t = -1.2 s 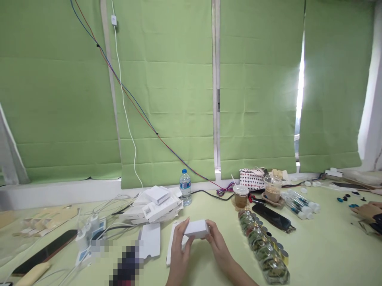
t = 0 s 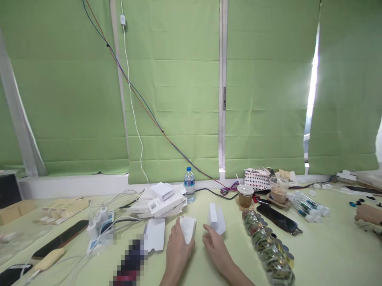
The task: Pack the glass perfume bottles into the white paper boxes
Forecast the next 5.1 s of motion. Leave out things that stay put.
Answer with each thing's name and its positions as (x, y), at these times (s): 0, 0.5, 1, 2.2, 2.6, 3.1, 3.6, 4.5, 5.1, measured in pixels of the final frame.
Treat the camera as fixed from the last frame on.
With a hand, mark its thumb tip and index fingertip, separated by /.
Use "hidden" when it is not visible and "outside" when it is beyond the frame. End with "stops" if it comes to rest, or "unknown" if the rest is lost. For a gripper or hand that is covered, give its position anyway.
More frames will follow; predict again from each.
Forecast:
plain white cardboard insert: (217, 219) (226, 214) (226, 214) (226, 214) (226, 214) (226, 214) (224, 212) (221, 213) (218, 212)
printed white paper box: (187, 230) (199, 223) (199, 222) (206, 227) (207, 225) (198, 228) (192, 245) (193, 243) (192, 229)
left hand: (188, 235)/(179, 217) (195, 241)/(193, 219) (186, 235)/(193, 214) (194, 238)/(203, 229) (194, 241)/(206, 229) (194, 241)/(194, 228) (186, 226)/(180, 225) (194, 235)/(181, 224) (192, 223)/(186, 215)
right hand: (204, 236)/(202, 226) (209, 231)/(212, 215) (205, 230)/(207, 231) (214, 223)/(214, 217) (216, 221)/(218, 215) (215, 223)/(213, 218) (227, 218)/(228, 216) (227, 218)/(230, 215) (216, 229)/(217, 220)

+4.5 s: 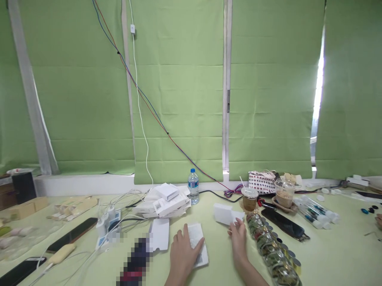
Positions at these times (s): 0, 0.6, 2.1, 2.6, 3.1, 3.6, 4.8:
plain white cardboard insert: (226, 214) (224, 207) stops
printed white paper box: (197, 245) (196, 230) (199, 229) (203, 235) (203, 250) (205, 251) (206, 227)
left hand: (198, 236)/(186, 225) (196, 224)/(191, 216) (200, 226)/(196, 221) (203, 226)/(203, 223) (202, 237)/(198, 235) (211, 244)/(200, 237) (198, 232)/(207, 225)
right hand: (231, 221)/(234, 217) (220, 232)/(221, 222) (228, 231)/(227, 224) (218, 223)/(217, 231) (226, 223)/(225, 221) (227, 226)/(228, 221) (217, 233)/(215, 225)

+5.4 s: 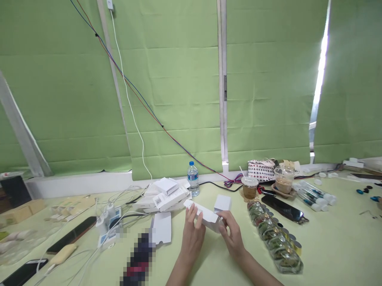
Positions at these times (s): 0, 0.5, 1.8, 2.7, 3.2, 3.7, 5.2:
printed white paper box: (204, 216) (214, 220) (203, 228) (207, 216) (210, 217) (208, 216) (208, 210)
left hand: (199, 221)/(205, 215) (205, 226)/(213, 220) (190, 229)/(208, 224) (198, 211)/(191, 204) (206, 227)/(205, 208) (203, 214)/(202, 207) (202, 215)/(205, 209)
right hand: (221, 225)/(216, 218) (226, 212)/(221, 215) (228, 212)/(222, 211) (216, 223)/(209, 214) (212, 226)/(212, 211) (224, 216)/(213, 205) (219, 218)/(214, 218)

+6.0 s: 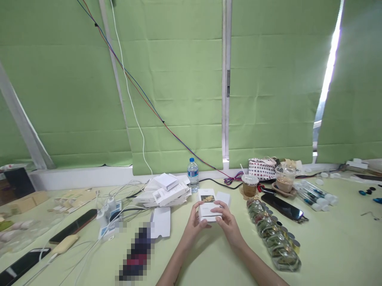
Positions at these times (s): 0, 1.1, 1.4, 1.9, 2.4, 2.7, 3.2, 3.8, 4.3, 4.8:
printed white paper box: (208, 207) (206, 207) (207, 204) (209, 206) (208, 206) (208, 206) (205, 207) (212, 216) stops
left hand: (206, 217)/(203, 202) (207, 220)/(201, 203) (208, 219)/(200, 203) (205, 218)/(202, 206) (208, 221)/(204, 207) (208, 221)/(204, 208) (200, 213)/(194, 197) (210, 227)/(203, 205) (211, 226)/(207, 211) (211, 226)/(207, 210)
right hand: (217, 217)/(212, 213) (217, 214)/(210, 215) (218, 214)/(210, 214) (218, 214)/(213, 215) (215, 221)/(215, 206) (214, 220)/(215, 213) (216, 216)/(209, 216) (228, 205)/(220, 200) (219, 209)/(221, 208) (219, 209)/(218, 198)

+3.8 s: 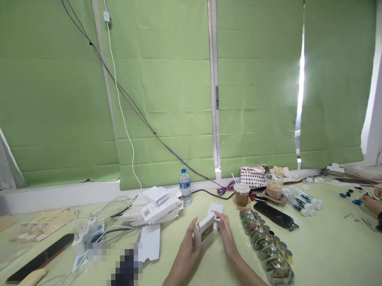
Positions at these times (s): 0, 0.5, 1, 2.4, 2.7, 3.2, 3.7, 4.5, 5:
plain white cardboard insert: (216, 211) (216, 211) (216, 211) (214, 217) (220, 228) (216, 254) (201, 215) (193, 221) (191, 231)
printed white paper box: (205, 230) (206, 228) (206, 230) (195, 234) (191, 239) (191, 239) (191, 239) (194, 242) (193, 235)
left hand: (203, 244)/(195, 219) (204, 242)/(201, 226) (204, 243)/(200, 224) (203, 248)/(182, 218) (197, 258)/(176, 227) (209, 257)/(207, 241) (182, 235)/(172, 221) (188, 241)/(185, 223) (187, 241)/(189, 228)
right hand: (221, 217)/(213, 213) (212, 223)/(214, 221) (212, 223)/(211, 211) (222, 229)/(215, 220) (233, 232)/(228, 222) (235, 241)/(224, 245) (215, 207)/(208, 210) (204, 210)/(197, 216) (204, 235)/(195, 232)

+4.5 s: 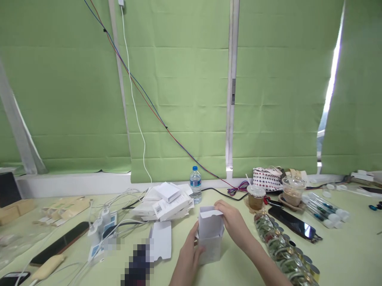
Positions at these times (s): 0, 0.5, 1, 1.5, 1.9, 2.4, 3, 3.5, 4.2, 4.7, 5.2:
plain white cardboard insert: (211, 225) (207, 234) (210, 236) (211, 235) (212, 232) (214, 235) (214, 235) (215, 242) (207, 232) (206, 237) (206, 236)
printed white paper box: (210, 245) (208, 238) (210, 239) (213, 240) (214, 241) (215, 242) (215, 242) (215, 245) (207, 241) stops
glass perfume bottle: (307, 282) (307, 282) (307, 282) (307, 282) (307, 282) (307, 282) (307, 282) outside outside outside outside
left hand: (203, 243)/(198, 223) (202, 243)/(203, 229) (204, 248)/(206, 235) (204, 233)/(204, 240) (210, 241)/(204, 243) (216, 258)/(218, 250) (237, 265)/(224, 253) (215, 232)/(213, 226) (203, 230)/(199, 230) (213, 257)/(202, 239) unknown
right hand: (221, 213)/(213, 219) (220, 239)/(211, 235) (221, 248)/(211, 235) (218, 235)/(211, 235) (219, 236)/(212, 238) (332, 283)/(319, 267) outside/(314, 281) outside/(311, 279) outside outside/(300, 283) (317, 267)/(315, 266)

